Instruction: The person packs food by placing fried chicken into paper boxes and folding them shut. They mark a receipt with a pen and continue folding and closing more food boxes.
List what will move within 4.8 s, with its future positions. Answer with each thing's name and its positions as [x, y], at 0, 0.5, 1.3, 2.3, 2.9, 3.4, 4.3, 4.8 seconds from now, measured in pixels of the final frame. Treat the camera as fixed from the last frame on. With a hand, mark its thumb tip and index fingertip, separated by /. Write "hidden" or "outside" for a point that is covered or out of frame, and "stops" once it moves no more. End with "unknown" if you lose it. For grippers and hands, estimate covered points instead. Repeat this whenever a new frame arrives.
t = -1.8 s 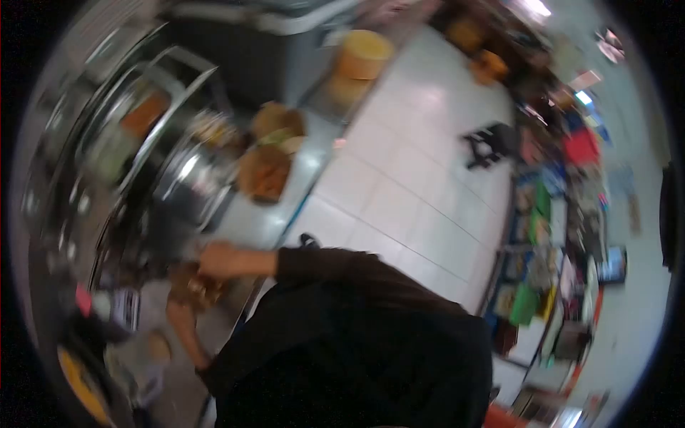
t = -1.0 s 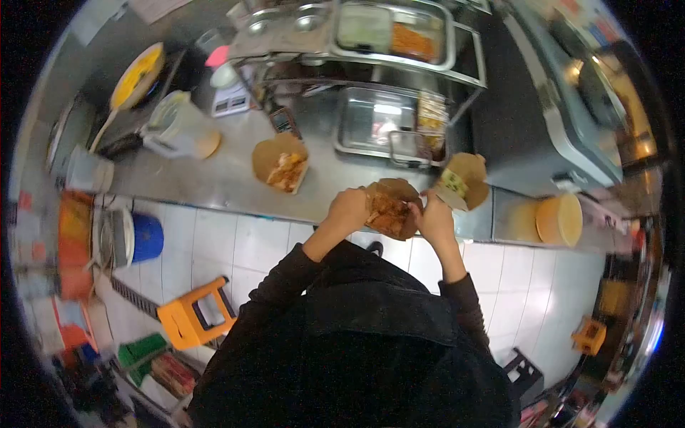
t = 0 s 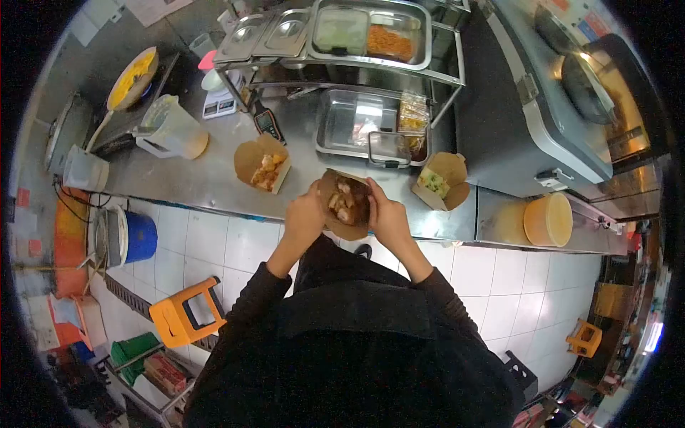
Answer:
brown paper box of fried chicken: [262, 165] [262, 165] [262, 165] [262, 165] [262, 165] [262, 165] [261, 156] [394, 203]
brown paper box of fried chicken: [346, 203] [320, 177] [320, 177] [320, 177] [320, 177] [320, 177] [321, 178] [436, 233]
brown paper box of green-seasoned chicken: [441, 182] [442, 181] [434, 202] [420, 197] [414, 201] [401, 204] [373, 188] [482, 249]
left hand: [318, 199]/[316, 186] [321, 168]/[300, 164] [414, 205]/[413, 175] [400, 190]/[401, 167] [392, 193]/[398, 167] [374, 190]/[367, 168] [297, 169]/[285, 162] [413, 231]/[392, 226]
right hand: [371, 200]/[370, 184] [460, 178]/[471, 166] [457, 213]/[458, 214] [445, 204]/[445, 201] [438, 209]/[440, 204] [426, 206]/[426, 205] [344, 197]/[346, 201] [456, 261]/[457, 260]

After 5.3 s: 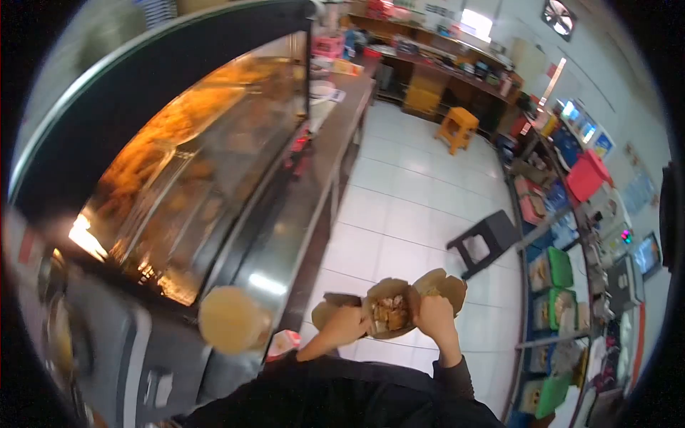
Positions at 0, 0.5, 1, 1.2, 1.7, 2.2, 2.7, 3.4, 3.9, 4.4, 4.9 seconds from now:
brown paper box of fried chicken: [334, 311] [394, 165] [341, 76] [328, 77] [326, 73] [326, 73] [326, 73] [343, 55] [353, 50] [347, 53] [347, 53]
brown paper box of fried chicken: [390, 309] [427, 169] [364, 80] [348, 79] [344, 73] [344, 73] [344, 73] [356, 50] [367, 51] [357, 44] [357, 44]
brown paper box of green-seasoned chicken: [440, 292] [458, 175] [383, 79] [365, 79] [362, 72] [363, 60] [369, 61] [369, 56] [376, 55] [371, 53] [371, 53]
white printed receipt: hidden [316, 11] [316, 11] [316, 11] [316, 11] [328, 41] [334, 58] [342, 49] [358, 48] [352, 48] [368, 35]
left hand: [370, 320]/[363, 324] [414, 166]/[408, 171] [356, 76]/[353, 77] [342, 72]/[341, 74] [324, 31]/[324, 27] [301, 32]/[295, 30] [342, 60]/[337, 59] [348, 51]/[347, 52] [361, 50]/[360, 50] [354, 49]/[353, 48] [372, 36]/[366, 33]
right hand: [416, 310]/[422, 310] [439, 171]/[444, 175] [373, 78]/[374, 80] [355, 77]/[357, 79] [357, 70]/[355, 69] [366, 64]/[361, 62] [372, 59]/[368, 56] [362, 54]/[360, 54] [371, 55]/[371, 56] [365, 51]/[361, 50] [361, 52]/[359, 51]

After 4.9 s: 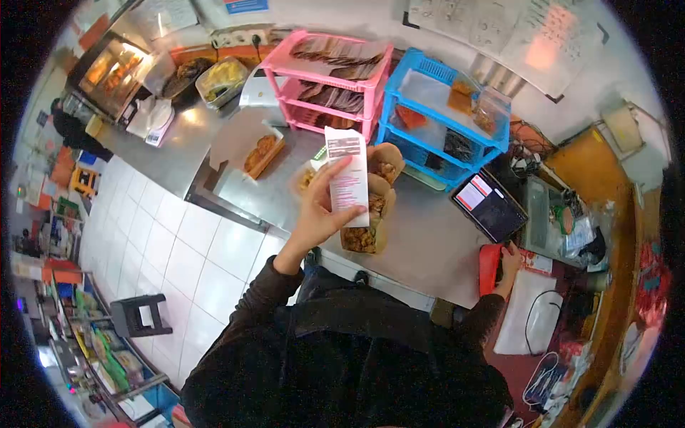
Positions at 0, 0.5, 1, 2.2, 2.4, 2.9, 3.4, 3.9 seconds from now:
white printed receipt: [348, 178] [366, 198] [409, 214] [454, 221] [460, 223] [455, 223] [446, 227] [440, 232]
black pen: hidden [525, 237] [449, 246] [524, 313] [520, 311] [539, 320] [536, 316] [586, 344]
clear plastic bag: hidden hidden hidden [535, 312] [535, 312] [533, 313] [535, 312] [561, 323]
left hand: [364, 210]/[350, 158] [387, 235]/[365, 169] [417, 251]/[411, 189] [449, 249]/[466, 200] [454, 249]/[475, 201] [449, 252]/[466, 201] [439, 256]/[456, 207] [432, 261]/[453, 212]
right hand: [504, 246]/[510, 240] [530, 235]/[537, 233] [433, 248]/[426, 233] [518, 310]/[519, 312] [518, 309]/[521, 311] [533, 316]/[531, 316] [532, 313]/[534, 314] [585, 337]/[588, 340]

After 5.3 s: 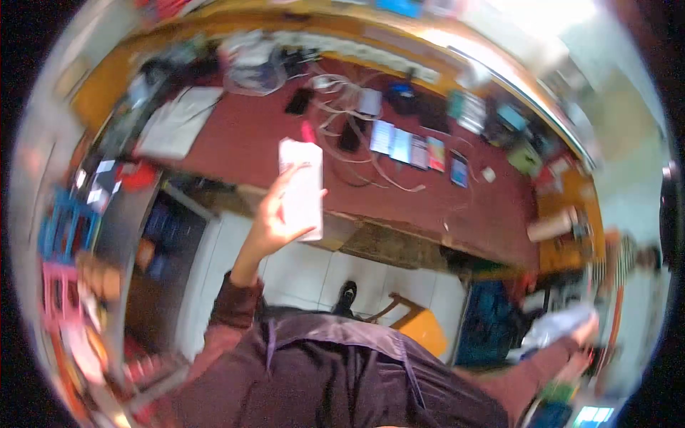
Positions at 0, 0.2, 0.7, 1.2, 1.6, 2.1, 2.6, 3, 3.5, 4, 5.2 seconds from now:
white printed receipt: [302, 189] [332, 175] [358, 177] [293, 189] [135, 239] [90, 324] [63, 300] [60, 301] [59, 312] [59, 317] [61, 312]
black pen: hidden hidden hidden hidden hidden [87, 277] [53, 283] [49, 279] [51, 306] [54, 317] [60, 316]
clear plastic bag: [553, 330] [562, 307] [567, 295] hidden hidden hidden hidden hidden hidden hidden hidden
left hand: [317, 228]/[300, 164] [355, 214]/[333, 144] [381, 216]/[359, 148] [316, 227]/[284, 160] [144, 270]/[113, 228] [94, 328]/[74, 322] [65, 300]/[52, 300] [61, 301]/[49, 300] [61, 317]/[49, 312] [63, 323]/[48, 317] [65, 322]/[52, 313]
right hand: [592, 315]/[592, 313] [600, 299]/[601, 297] [596, 298]/[598, 298] [597, 296]/[604, 294] [422, 231]/[426, 221] [86, 281]/[92, 291] [54, 293]/[54, 292] [51, 284]/[50, 285] [52, 312]/[52, 311] [54, 323]/[55, 320] [62, 320]/[60, 319]

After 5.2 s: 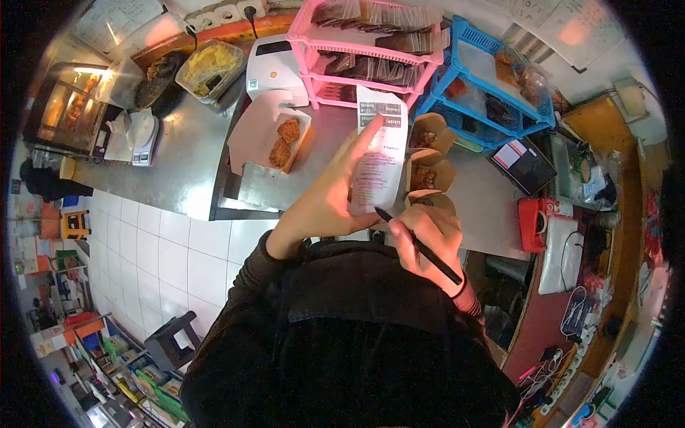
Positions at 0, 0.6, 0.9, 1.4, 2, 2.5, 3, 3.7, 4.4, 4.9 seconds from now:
brown paper box of green-seasoned chicken: [429, 203] [429, 203] [429, 203] [429, 203] [429, 214] [428, 227] [437, 230] [432, 228] stops
white printed receipt: [380, 152] [378, 153] [416, 158] [463, 198] stops
black pen: [418, 245] [514, 211] [560, 224] hidden hidden hidden hidden hidden hidden hidden
left hand: [383, 220]/[377, 122] [395, 220]/[394, 126] [444, 193]/[457, 143] [484, 171]/[490, 156] [413, 204]/[408, 192] [421, 232]/[415, 210] [433, 241]/[439, 212] [429, 228]/[438, 212] [434, 223]/[433, 218] [433, 224]/[434, 214]
right hand: [395, 226]/[400, 225] [502, 189]/[504, 193] [561, 222]/[565, 224] [552, 205]/[553, 202] [508, 192]/[507, 186] [436, 218]/[433, 206] [457, 207]/[448, 202] [444, 229]/[443, 223] [434, 224]/[436, 219] [434, 225]/[435, 219]

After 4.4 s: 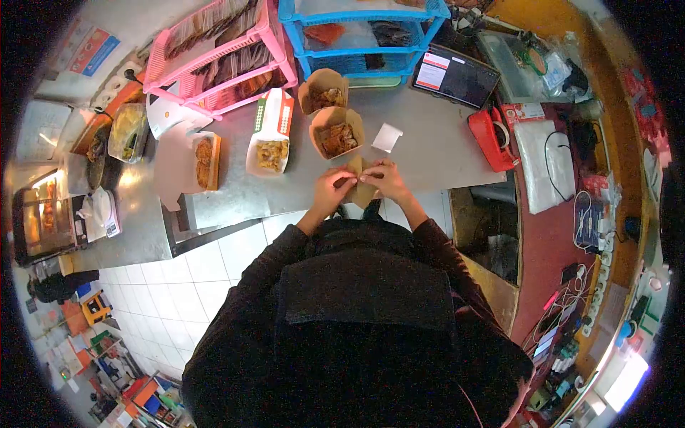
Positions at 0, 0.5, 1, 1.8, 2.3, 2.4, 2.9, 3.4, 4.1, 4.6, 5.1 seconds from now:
brown paper box of green-seasoned chicken: [360, 184] [359, 183] [359, 183] [372, 167] [374, 169] [375, 173] [364, 179] [359, 182] [360, 180] [373, 184] [438, 170]
left hand: [355, 181]/[353, 176] [353, 183]/[351, 172] [352, 182]/[351, 176] [369, 173]/[363, 163] [372, 191]/[364, 179] [367, 188]/[360, 179] [357, 179]/[354, 168] [355, 180]/[350, 174] [354, 176]/[354, 174] [373, 182]/[372, 177] [439, 167]/[439, 164]
right hand: [361, 181]/[364, 174] [362, 181]/[363, 175] [361, 180]/[363, 174] [363, 175]/[362, 172] [360, 174]/[359, 169] [361, 174]/[360, 169] [369, 178]/[369, 169] [360, 180]/[361, 172] [357, 172]/[361, 168] [377, 174]/[380, 173] [476, 163]/[487, 158]

